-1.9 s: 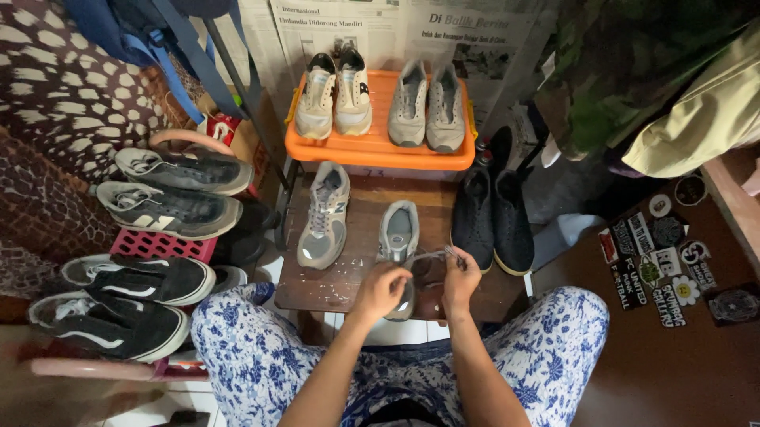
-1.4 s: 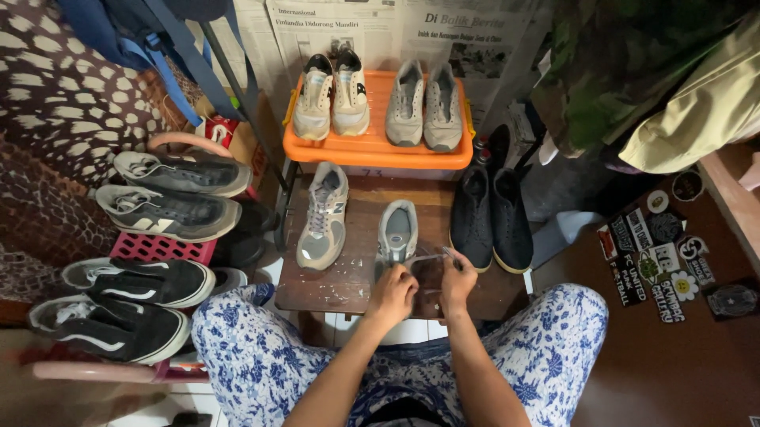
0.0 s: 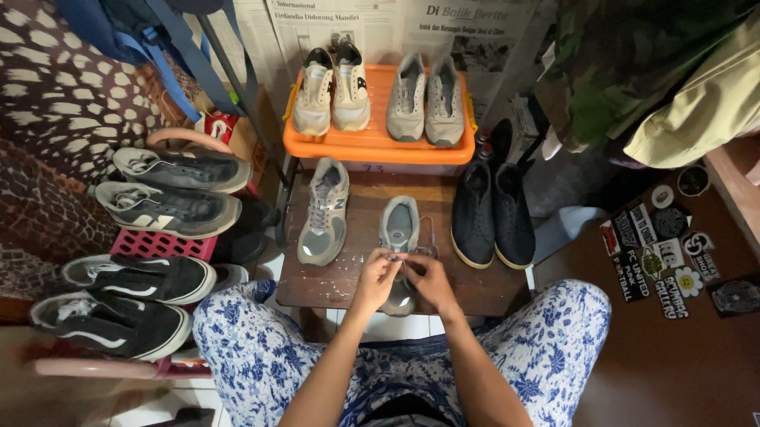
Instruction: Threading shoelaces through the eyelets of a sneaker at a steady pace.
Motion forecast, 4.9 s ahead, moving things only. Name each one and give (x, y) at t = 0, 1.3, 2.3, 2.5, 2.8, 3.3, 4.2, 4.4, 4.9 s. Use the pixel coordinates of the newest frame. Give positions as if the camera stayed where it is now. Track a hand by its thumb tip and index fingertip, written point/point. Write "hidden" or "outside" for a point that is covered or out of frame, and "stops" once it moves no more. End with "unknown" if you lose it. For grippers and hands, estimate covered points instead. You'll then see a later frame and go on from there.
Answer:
left hand: (399, 260)/(406, 256) (396, 260)/(394, 251) (401, 263)/(398, 272) (394, 268)/(395, 282) (389, 259)/(390, 268) (396, 265)/(394, 271) (391, 263)/(390, 267) (395, 266)/(393, 268) (389, 263)/(387, 266)
right hand: (401, 269)/(396, 257) (407, 266)/(406, 266) (399, 268)/(400, 273) (419, 255)/(419, 264) (421, 257)/(421, 258) (433, 249)/(429, 256) (441, 256)/(441, 260) (408, 262)/(407, 255) (441, 255)/(439, 257)

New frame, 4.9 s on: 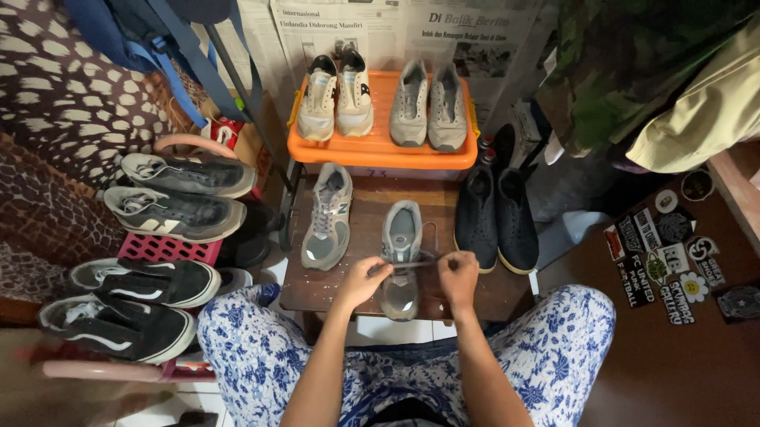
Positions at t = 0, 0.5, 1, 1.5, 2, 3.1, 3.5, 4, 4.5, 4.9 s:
grey shoelace: (418, 263) (411, 267) (403, 269) (401, 271) (397, 276) stops
left hand: (392, 267)/(390, 270) (392, 268)/(391, 274) (389, 269)/(389, 264) (394, 272)/(397, 268) (386, 274)/(385, 269) stops
right hand: (444, 260)/(442, 262) (431, 264)/(434, 265) (406, 270)/(409, 273) (403, 269)/(404, 275) (409, 271)/(406, 264) (404, 275)/(400, 268) stops

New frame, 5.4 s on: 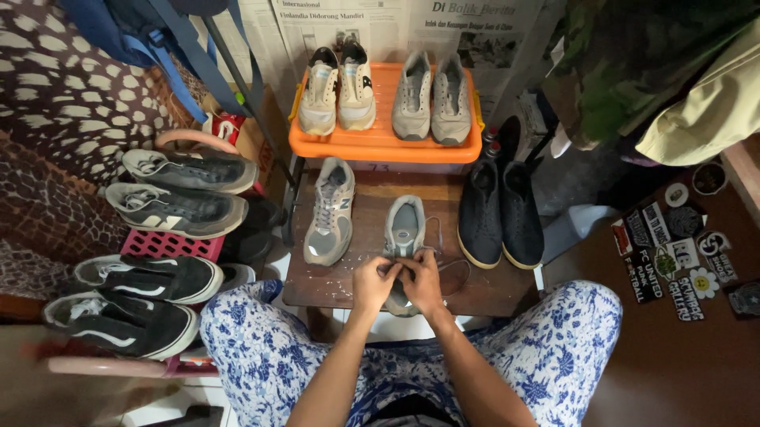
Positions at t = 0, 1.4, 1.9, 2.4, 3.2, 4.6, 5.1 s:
grey shoelace: (398, 268) (417, 257) (427, 251) (410, 268) (419, 262) (428, 254) (415, 273)
left hand: (400, 265)/(391, 265) (396, 265)/(391, 263) (394, 266)/(392, 265) (394, 267)/(392, 264) (403, 282)/(393, 265) stops
right hand: (402, 268)/(397, 258) (429, 251)/(426, 251) (440, 244)/(439, 239) (411, 273)/(414, 269) (422, 256)/(413, 258) (434, 248)/(439, 258) (410, 278)/(420, 282)

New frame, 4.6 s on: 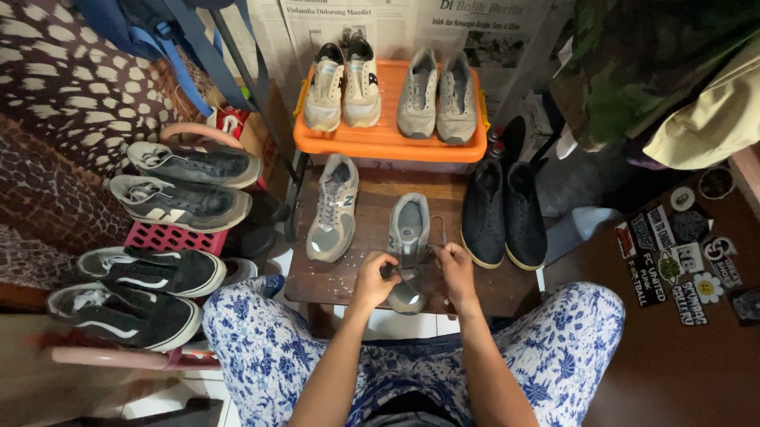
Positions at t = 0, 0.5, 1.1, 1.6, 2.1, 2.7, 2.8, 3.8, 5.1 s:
grey shoelace: (431, 254) (417, 273) (423, 262) (420, 271) (426, 265) (438, 262) (438, 263) (430, 255) (423, 260)
left hand: (401, 278)/(397, 263) (402, 277)/(396, 263) (403, 277)/(397, 263) (400, 279)/(396, 264) (402, 278)/(396, 263) (402, 279)/(396, 265) (403, 278)/(396, 264) (408, 273)/(411, 248) (414, 269)/(408, 269)
right hand: (437, 249)/(442, 259) (412, 277)/(422, 282) (427, 248)/(431, 261) (415, 276)/(424, 277) (434, 264)/(437, 270) (454, 255)/(457, 262) (455, 255)/(459, 261) (432, 258)/(440, 270) (436, 254)/(434, 249)

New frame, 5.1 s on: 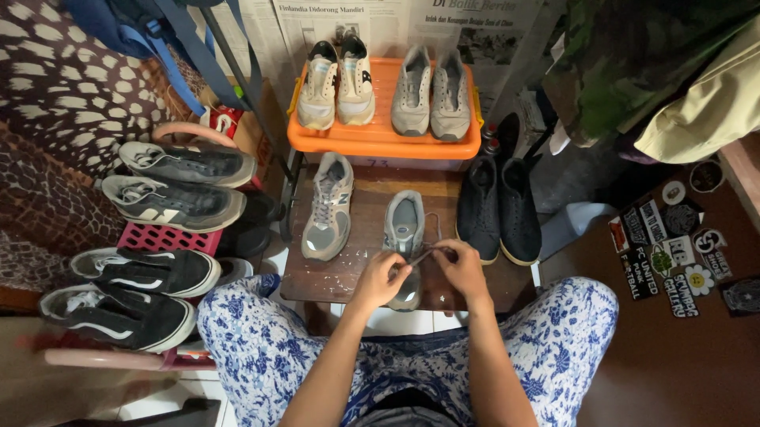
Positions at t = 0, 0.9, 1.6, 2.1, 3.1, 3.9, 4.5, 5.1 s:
grey shoelace: (419, 257) (404, 257) (401, 253) (398, 258) (393, 253) (387, 255) (410, 258) (407, 257)
left hand: (410, 267)/(404, 267) (386, 258)/(384, 258) (379, 245)/(380, 251) (360, 246)/(355, 256) (372, 242)/(368, 246) (347, 241)/(346, 252) (403, 265)/(399, 262) (401, 263)/(394, 267)
right hand: (432, 252)/(430, 246) (420, 257)/(421, 252) (420, 259)/(423, 254) (422, 255)/(423, 251) (416, 253)/(418, 250) (427, 254)/(428, 249) (425, 251)/(424, 246) (417, 254)/(416, 249)

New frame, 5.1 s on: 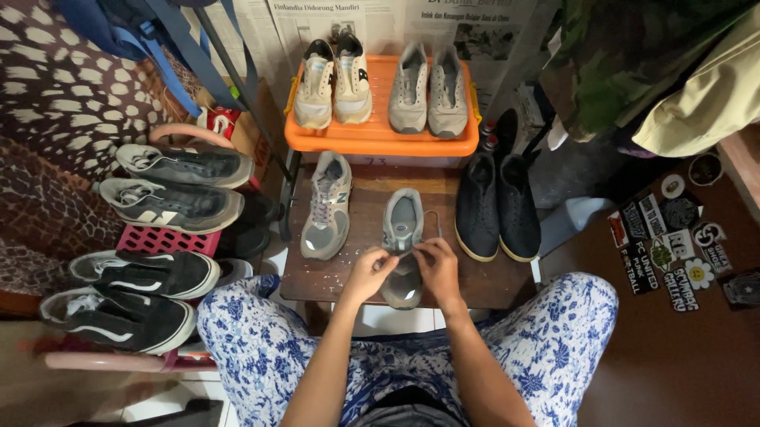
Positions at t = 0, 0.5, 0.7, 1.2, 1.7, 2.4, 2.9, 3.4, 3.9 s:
left hand: (399, 260)/(392, 264) (387, 254)/(384, 260) (380, 249)/(380, 257) (384, 248)/(384, 258) (386, 256)/(382, 264) (397, 248)/(400, 244) (399, 252)/(407, 242) (399, 259)/(411, 251) (403, 258)/(406, 251)
right hand: (415, 251)/(414, 246) (423, 251)/(413, 247) (412, 256)/(408, 250) (404, 262)/(403, 256) (423, 249)/(421, 244) (424, 252)/(423, 246) (422, 254)/(421, 248) (418, 257)/(418, 253) (414, 258)/(417, 251)

